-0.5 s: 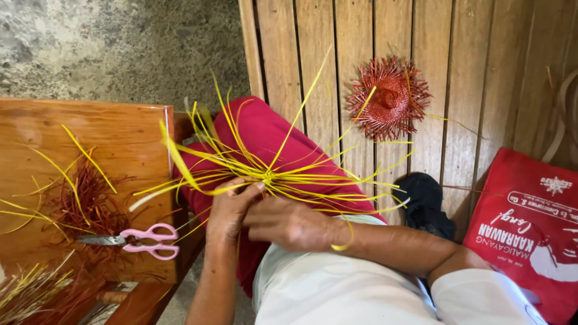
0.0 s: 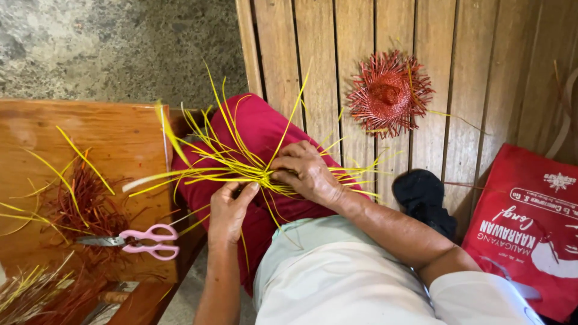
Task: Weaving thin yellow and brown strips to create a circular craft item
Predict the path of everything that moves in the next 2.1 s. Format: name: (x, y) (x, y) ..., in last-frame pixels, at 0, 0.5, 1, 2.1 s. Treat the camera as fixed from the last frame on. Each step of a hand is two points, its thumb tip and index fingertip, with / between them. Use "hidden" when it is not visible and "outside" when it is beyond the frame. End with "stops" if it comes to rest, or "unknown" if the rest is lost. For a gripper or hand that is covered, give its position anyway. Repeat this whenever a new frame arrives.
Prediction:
right hand: (272, 175)/(269, 167) (269, 175)/(267, 168) (267, 182)/(266, 169) (266, 182)/(265, 178)

